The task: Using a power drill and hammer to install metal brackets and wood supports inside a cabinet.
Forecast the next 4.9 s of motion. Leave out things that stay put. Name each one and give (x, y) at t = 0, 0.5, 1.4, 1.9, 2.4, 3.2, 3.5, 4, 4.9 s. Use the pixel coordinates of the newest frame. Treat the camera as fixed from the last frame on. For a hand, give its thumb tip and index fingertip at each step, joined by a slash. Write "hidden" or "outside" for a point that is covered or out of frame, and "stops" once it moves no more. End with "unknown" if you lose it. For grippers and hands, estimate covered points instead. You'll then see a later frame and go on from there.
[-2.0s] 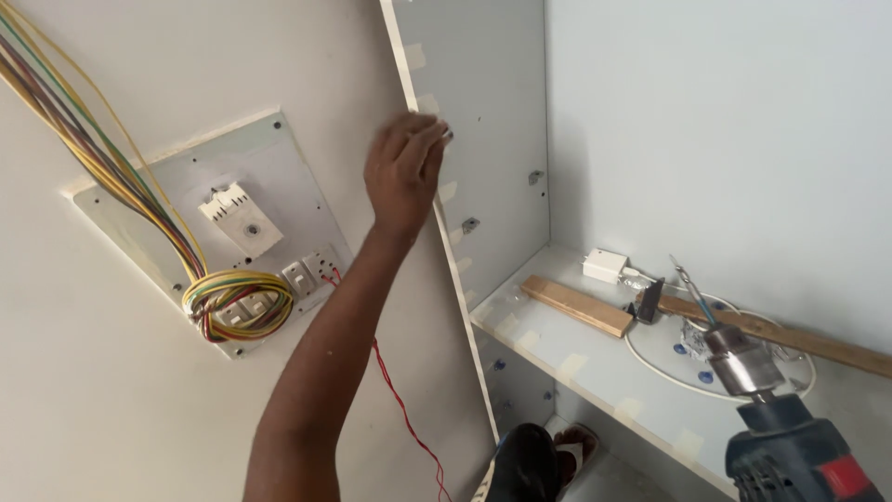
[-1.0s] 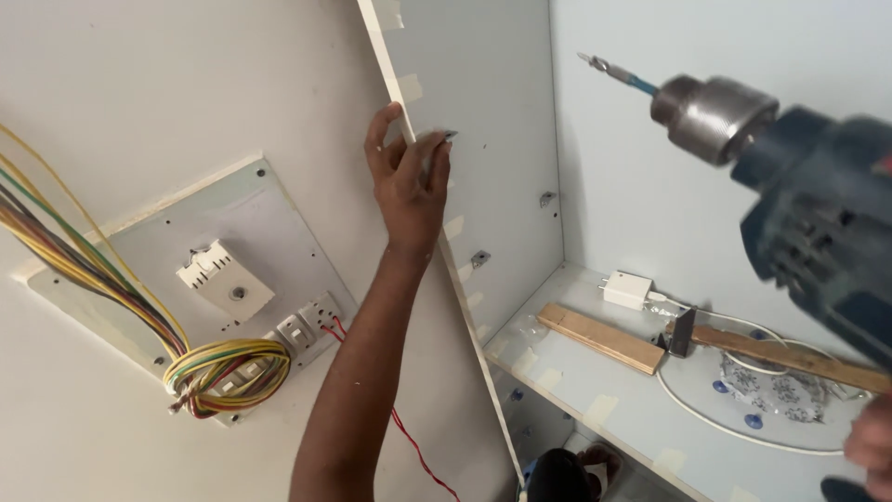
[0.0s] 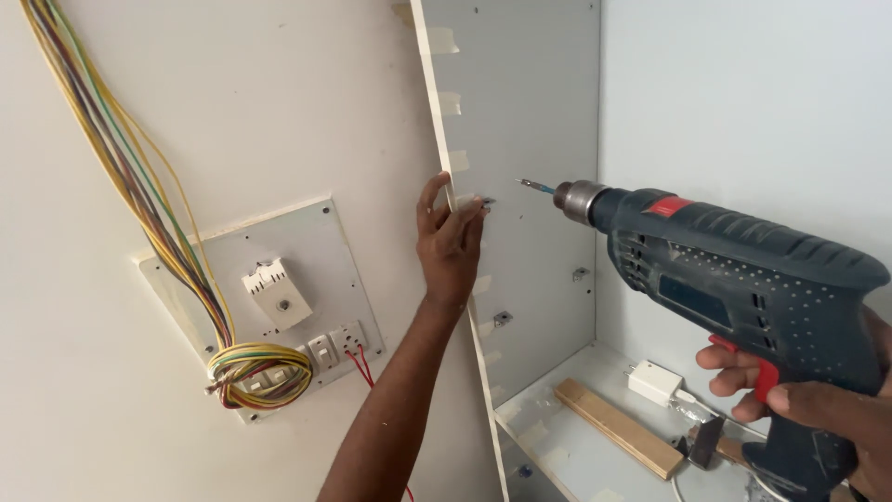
dark blue power drill: (739, 279) (706, 285) (689, 296) (690, 295) (684, 296) (689, 300) (694, 301) (685, 316) (680, 330)
right hand: (758, 388)/(742, 325) (755, 392)/(743, 319) (736, 398)/(723, 321) (736, 398)/(726, 321) (729, 395)/(716, 322) (728, 401)/(730, 326) (728, 407)/(731, 325) (712, 414)/(717, 346) (705, 420)/(706, 348)

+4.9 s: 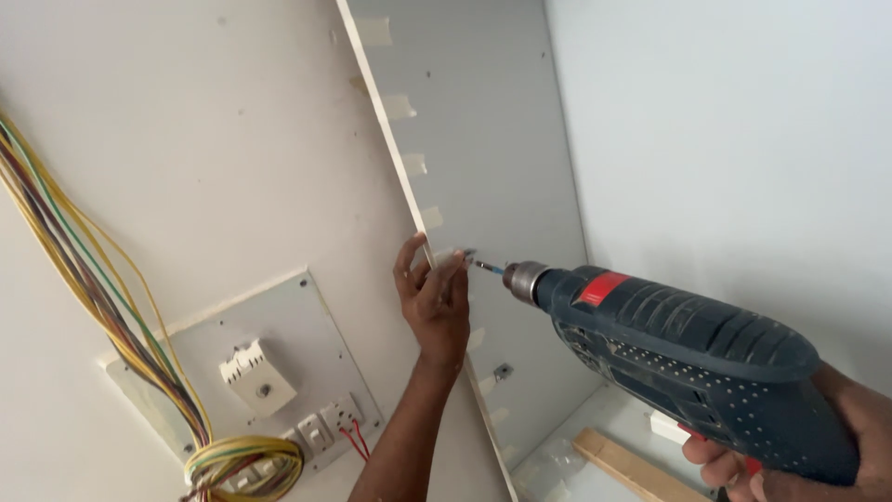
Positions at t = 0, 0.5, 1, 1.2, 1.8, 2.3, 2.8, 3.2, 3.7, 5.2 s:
right hand: (736, 462)/(726, 376) (743, 479)/(714, 391) (744, 470)/(720, 385) (744, 472)/(720, 386) (740, 472)/(720, 386) (739, 474)/(721, 397) (740, 470)/(727, 394) (727, 472)/(714, 395) (725, 473)/(711, 391) (727, 472)/(707, 389)

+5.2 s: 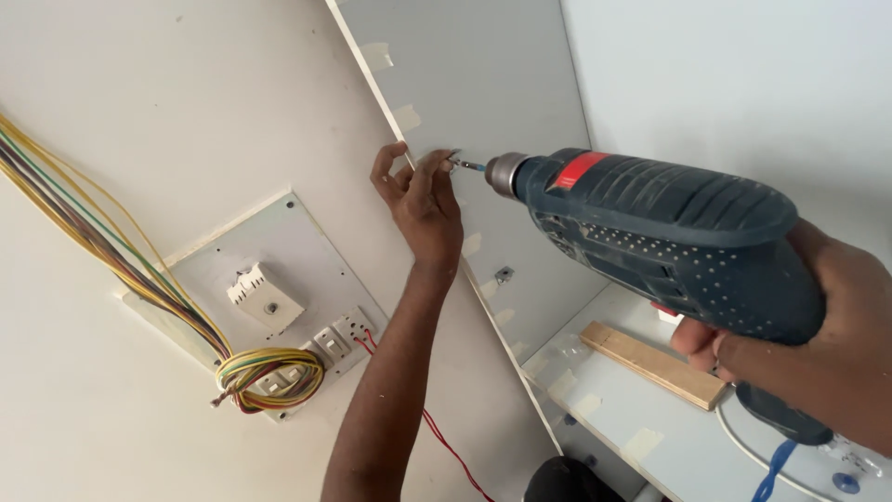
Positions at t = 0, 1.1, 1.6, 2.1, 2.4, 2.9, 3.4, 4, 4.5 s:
dark blue power drill: (669, 234) (737, 193) (701, 276) (650, 392) (680, 413) (727, 376) (741, 374) (757, 372) (757, 372)
wooden-handled hammer: hidden (736, 435) (736, 435) (736, 435) (736, 435) (781, 500) outside (429, 387) (403, 303)
left hand: (441, 160)/(444, 153) (434, 171)/(416, 152) (466, 207)/(465, 203) (596, 289)/(631, 284) (648, 308)/(669, 321) (684, 286)/(687, 305) (708, 307)/(672, 320) (471, 254)/(433, 235) (488, 258)/(470, 246)
right hand: (721, 350)/(706, 271) (780, 265)/(736, 270) unknown

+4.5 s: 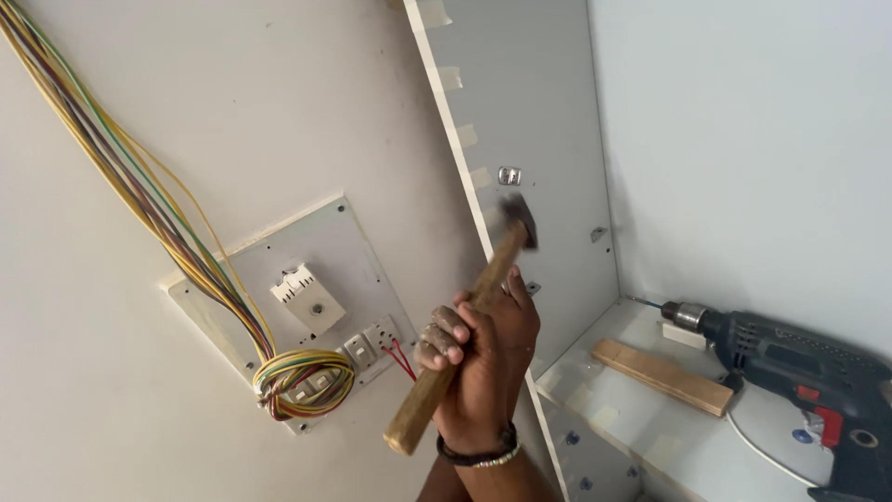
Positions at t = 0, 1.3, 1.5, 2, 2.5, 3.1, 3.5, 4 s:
wooden-handled hammer: (467, 314) (519, 295) (545, 292) (524, 301) (548, 294) (560, 281) (572, 291) (573, 281)
left hand: (504, 281)/(487, 269) (503, 277)/(503, 287) stops
right hand: (464, 306)/(457, 298) (520, 315)/(509, 297) (537, 314)/(523, 296) (530, 330)/(509, 313) (547, 322)/(529, 303) (564, 316)/(544, 290) (575, 314)/(553, 295) (587, 301)/(566, 283)

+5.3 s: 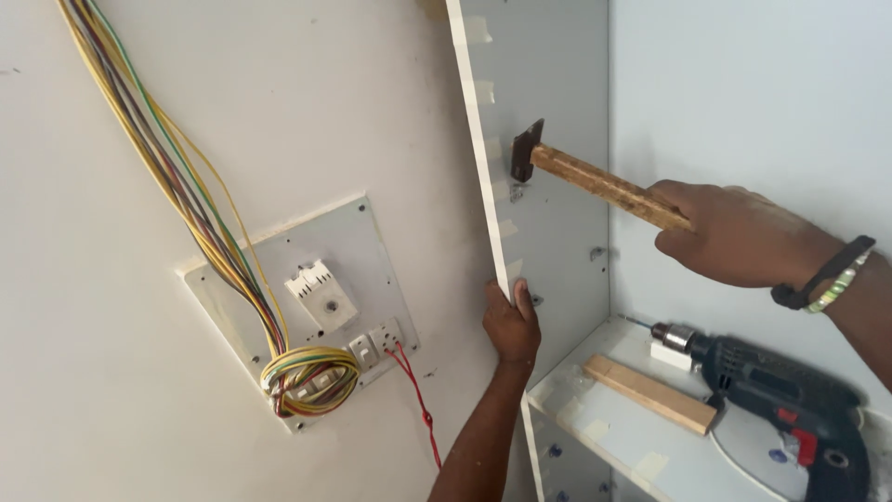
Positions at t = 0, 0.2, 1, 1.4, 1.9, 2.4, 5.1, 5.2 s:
wooden-handled hammer: (613, 190) (620, 194) (642, 189) (659, 189) (807, 184) outside hidden outside
left hand: (521, 281)/(510, 285) (520, 279)/(511, 283) (514, 205)/(506, 219) (517, 201)/(510, 216) (517, 190)/(526, 179) (534, 178)/(513, 168) (687, 372)/(655, 356) (713, 378)/(676, 368)
right hand: (667, 241)/(662, 211) (669, 232)/(663, 206) (674, 244)/(664, 220) (701, 243)/(695, 215) unknown

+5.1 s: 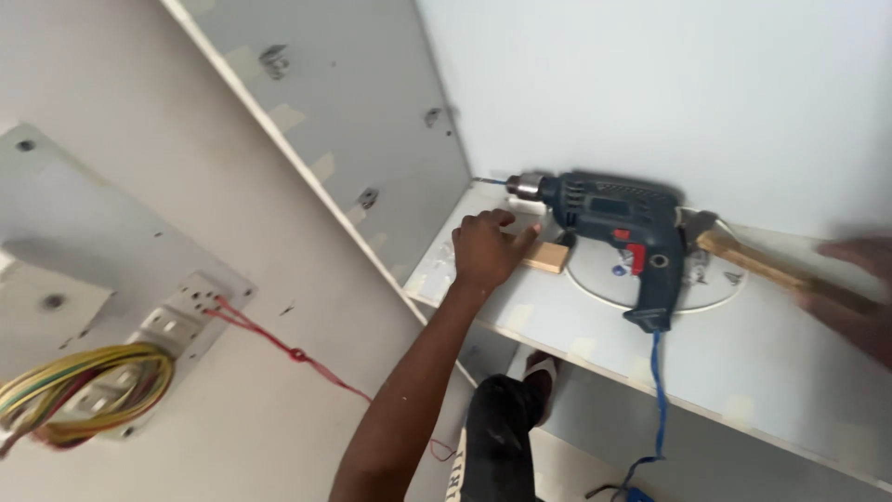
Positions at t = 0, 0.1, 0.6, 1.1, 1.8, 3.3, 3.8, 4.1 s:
dark blue power drill: (620, 213) (620, 213) (620, 213) (620, 213) (621, 216) (639, 201) (649, 175) (646, 209)
wooden-handled hammer: hidden (750, 264) (827, 305) stops
left hand: (539, 230)/(512, 224) (561, 228)/(533, 229) (610, 217)/(567, 232) (596, 213)/(557, 226) (525, 204)/(527, 200) (478, 152)/(488, 141) (430, 95)/(443, 73) unknown

